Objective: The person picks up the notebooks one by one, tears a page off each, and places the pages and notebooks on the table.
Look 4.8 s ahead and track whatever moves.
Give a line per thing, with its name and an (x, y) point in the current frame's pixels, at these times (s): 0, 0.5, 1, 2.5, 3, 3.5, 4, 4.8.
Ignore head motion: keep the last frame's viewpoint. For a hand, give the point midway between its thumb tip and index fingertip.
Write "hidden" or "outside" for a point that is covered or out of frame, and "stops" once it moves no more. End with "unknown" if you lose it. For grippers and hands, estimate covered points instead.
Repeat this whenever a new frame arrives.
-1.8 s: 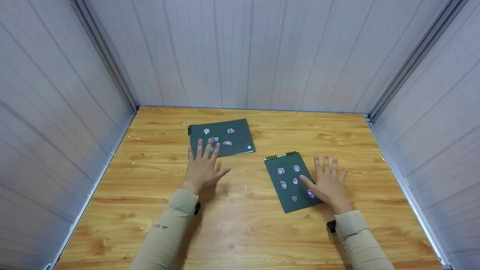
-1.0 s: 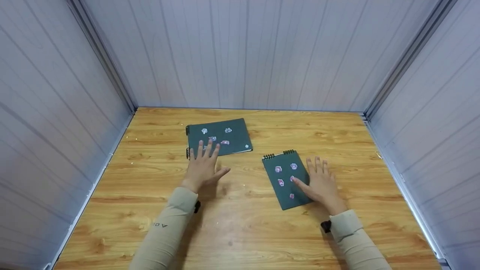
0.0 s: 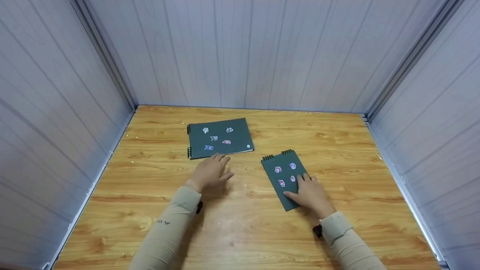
small green spiral notebook with stickers: (289, 179) (281, 181) (272, 184) (268, 183) (268, 182) stops
left hand: (229, 164) (241, 167) (248, 176) (247, 189) (249, 183) (249, 180) (250, 180) (261, 186)
right hand: (289, 183) (282, 184) (274, 186) (278, 182) (279, 177) (284, 171) (286, 166) (284, 161)

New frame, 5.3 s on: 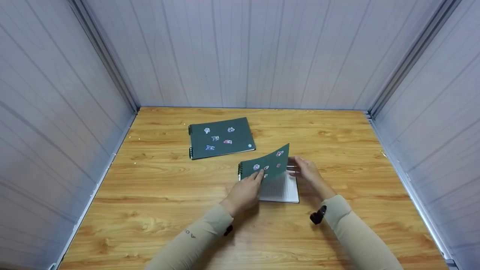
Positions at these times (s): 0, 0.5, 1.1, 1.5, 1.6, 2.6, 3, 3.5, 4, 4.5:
small green spiral notebook with stickers: (269, 178) (265, 182) (251, 181) stops
left hand: (258, 175) (245, 171) (211, 160) (192, 176) (191, 180) (228, 175) (234, 175) stops
right hand: (287, 157) (275, 179) (275, 185) (280, 185) (281, 185) (283, 178) (284, 177) (284, 176) (286, 174) (295, 175)

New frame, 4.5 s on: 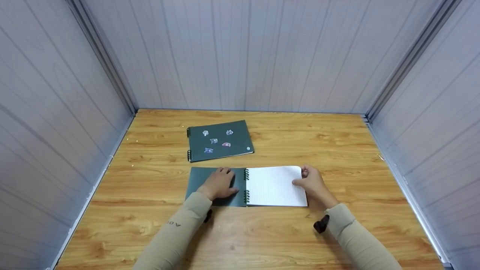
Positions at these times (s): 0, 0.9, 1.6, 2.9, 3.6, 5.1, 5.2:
white notebook page: (276, 186) (277, 185) (275, 191) (279, 205) (285, 219) (322, 146) (324, 147)
right hand: (294, 178) (291, 185) (290, 195) (296, 210) (301, 217) (342, 145) (343, 145)

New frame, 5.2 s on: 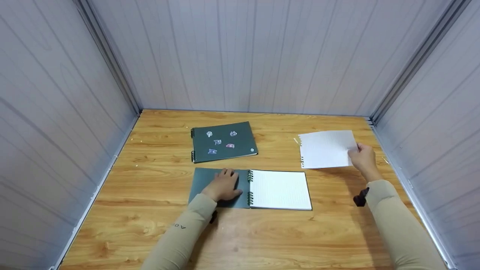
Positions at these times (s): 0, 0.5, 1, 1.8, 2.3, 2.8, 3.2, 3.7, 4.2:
white notebook page: (329, 149) (327, 160) (328, 162) stops
right hand: (348, 148) (348, 158) (349, 164) (302, 166) (288, 191) stops

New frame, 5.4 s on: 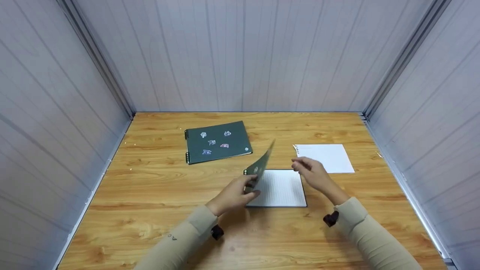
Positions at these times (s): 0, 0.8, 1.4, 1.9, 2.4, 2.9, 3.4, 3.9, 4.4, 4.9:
small green spiral notebook with stickers: hidden (277, 186) (277, 189) (276, 190) (293, 195) (317, 192) (326, 192) stops

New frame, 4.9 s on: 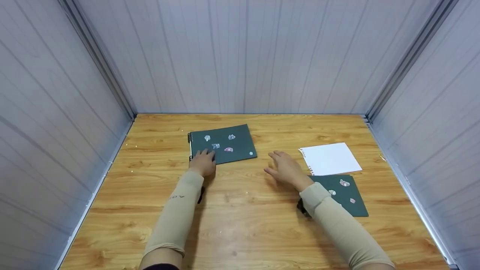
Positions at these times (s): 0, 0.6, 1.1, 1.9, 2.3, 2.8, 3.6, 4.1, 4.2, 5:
large green spiral notebook with stickers: (223, 146) (232, 157) (238, 164) (246, 179) (248, 183) (249, 183) (249, 182) stops
left hand: (213, 155) (222, 167) (226, 177) (234, 193) (236, 198) (235, 189) (236, 188) (246, 195) (246, 193) (237, 175)
right hand: (265, 160) (260, 165) (254, 173) (263, 189) (266, 193) (273, 174) (275, 168) (274, 167) (274, 165) (269, 162)

